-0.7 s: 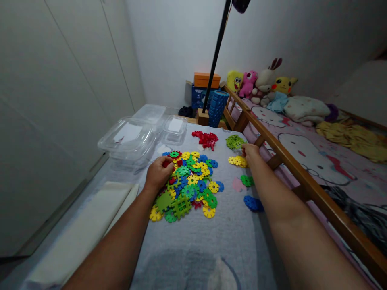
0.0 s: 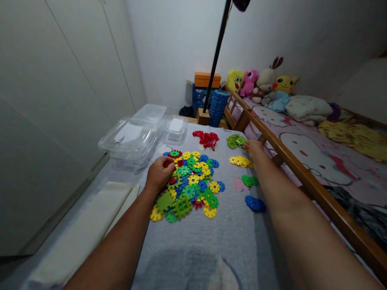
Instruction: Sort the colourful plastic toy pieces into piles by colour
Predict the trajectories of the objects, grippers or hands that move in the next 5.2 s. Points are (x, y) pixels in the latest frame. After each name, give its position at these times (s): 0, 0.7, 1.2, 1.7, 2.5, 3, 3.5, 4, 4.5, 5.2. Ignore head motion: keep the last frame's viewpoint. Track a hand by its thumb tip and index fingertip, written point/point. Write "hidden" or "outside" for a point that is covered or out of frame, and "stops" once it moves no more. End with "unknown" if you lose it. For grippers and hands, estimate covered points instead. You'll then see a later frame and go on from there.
small olive green piece: hidden hidden hidden hidden (207, 180) (208, 180) (235, 151) (240, 144) (240, 142) hidden

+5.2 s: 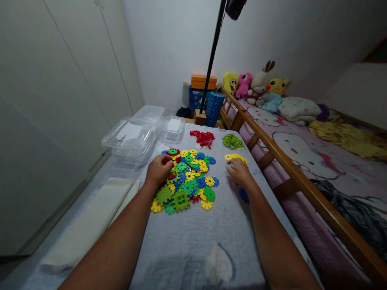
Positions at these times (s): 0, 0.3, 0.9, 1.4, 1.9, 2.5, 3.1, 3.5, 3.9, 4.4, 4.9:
yellow gear disc: (210, 181) (210, 181) (210, 181) (210, 181) (210, 181) (210, 181) (210, 181) (210, 181) (210, 181) (209, 180) (228, 167)
right hand: (228, 168)/(225, 165) (236, 176)/(236, 170) (234, 164)/(236, 158) (228, 159)/(228, 157) (237, 166)/(237, 162) (240, 180)/(240, 173) (246, 203)/(242, 195) (246, 187)/(243, 181) (240, 180)/(238, 176) (211, 183)/(209, 177) (231, 168)/(232, 168)

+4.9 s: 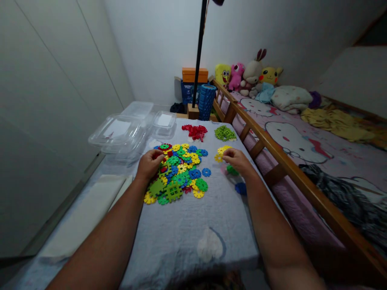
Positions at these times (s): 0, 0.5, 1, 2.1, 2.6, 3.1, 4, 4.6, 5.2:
yellow gear disc: (219, 157) (237, 153) hidden (238, 155) (238, 155) (238, 155) (238, 155) (238, 155) hidden
blue gear disc: (206, 172) (206, 172) (206, 172) (233, 174) (251, 184) (249, 186) (249, 186) hidden hidden
green gear disc: (202, 185) (202, 185) (202, 185) (202, 185) (202, 185) (202, 185) (210, 178) (243, 168) (241, 171)
right hand: (222, 158)/(223, 158) (241, 155)/(242, 154) (225, 158)/(223, 157) (235, 171)/(233, 171) (252, 179)/(249, 179) (244, 175)/(239, 174) (212, 178)/(207, 176) (243, 166)/(242, 165) (215, 171)/(212, 168)

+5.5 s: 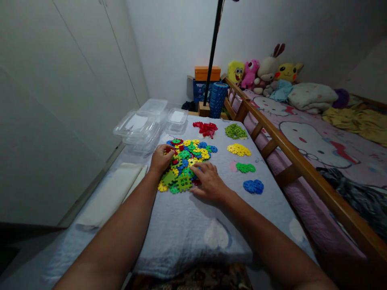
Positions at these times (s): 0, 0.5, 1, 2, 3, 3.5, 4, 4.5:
olive green lattice square: (184, 182) (188, 176) (230, 134) (229, 129) (229, 129) hidden hidden hidden
small olive green piece: hidden hidden hidden (178, 163) (176, 163) (201, 149) (234, 132) (236, 133)
right hand: (190, 191)/(188, 170) (191, 183)/(190, 167) (228, 139)/(232, 134) (228, 133)/(228, 130) (179, 166)/(176, 165) (198, 151)/(195, 149) (235, 132)/(233, 131) (239, 134)/(237, 132)

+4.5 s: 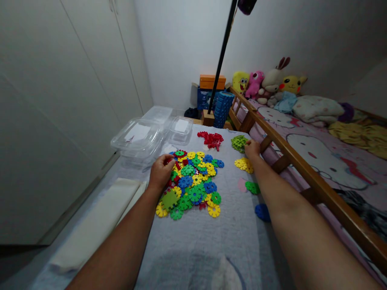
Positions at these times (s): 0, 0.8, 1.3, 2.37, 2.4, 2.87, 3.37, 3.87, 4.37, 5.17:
olive green solid square: (170, 200) (170, 200) (168, 200) (237, 140) (238, 141) (240, 142) (240, 142) (240, 142) hidden hidden
blue gear disc: (220, 164) (220, 164) (220, 164) (220, 164) (220, 164) (220, 164) (220, 164) (221, 163) (237, 170) (272, 212)
left hand: (175, 160)/(174, 158) (170, 157)/(170, 157) (167, 156)/(167, 156) (172, 159)/(171, 158) (172, 159)/(171, 158) (173, 159)/(172, 158) (174, 160)/(173, 159) (176, 162)/(176, 161) (177, 164)/(176, 161) (177, 166)/(175, 162)
right hand: (247, 147)/(245, 144) (196, 175)/(194, 171) (171, 210)/(168, 195) (234, 145)/(238, 144) (235, 144)/(239, 143) (244, 143)/(244, 142) (236, 148)/(234, 146) (223, 166)/(219, 158) (240, 170)/(238, 168) (275, 211)/(270, 211)

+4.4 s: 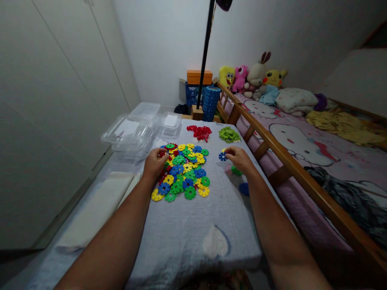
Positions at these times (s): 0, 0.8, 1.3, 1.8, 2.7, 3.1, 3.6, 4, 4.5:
blue gear disc: (223, 156) (252, 187) hidden hidden hidden hidden hidden hidden hidden
blue gear disc: (198, 149) (198, 149) (198, 149) (198, 149) (202, 150) (224, 164) (245, 188) stops
right hand: (225, 156)/(223, 155) (254, 186)/(251, 187) (236, 169)/(231, 168) (202, 152)/(199, 146) (203, 148)/(201, 149) (224, 162)/(223, 162) (241, 185)/(238, 186) (223, 179)/(219, 177) (209, 182)/(209, 180)

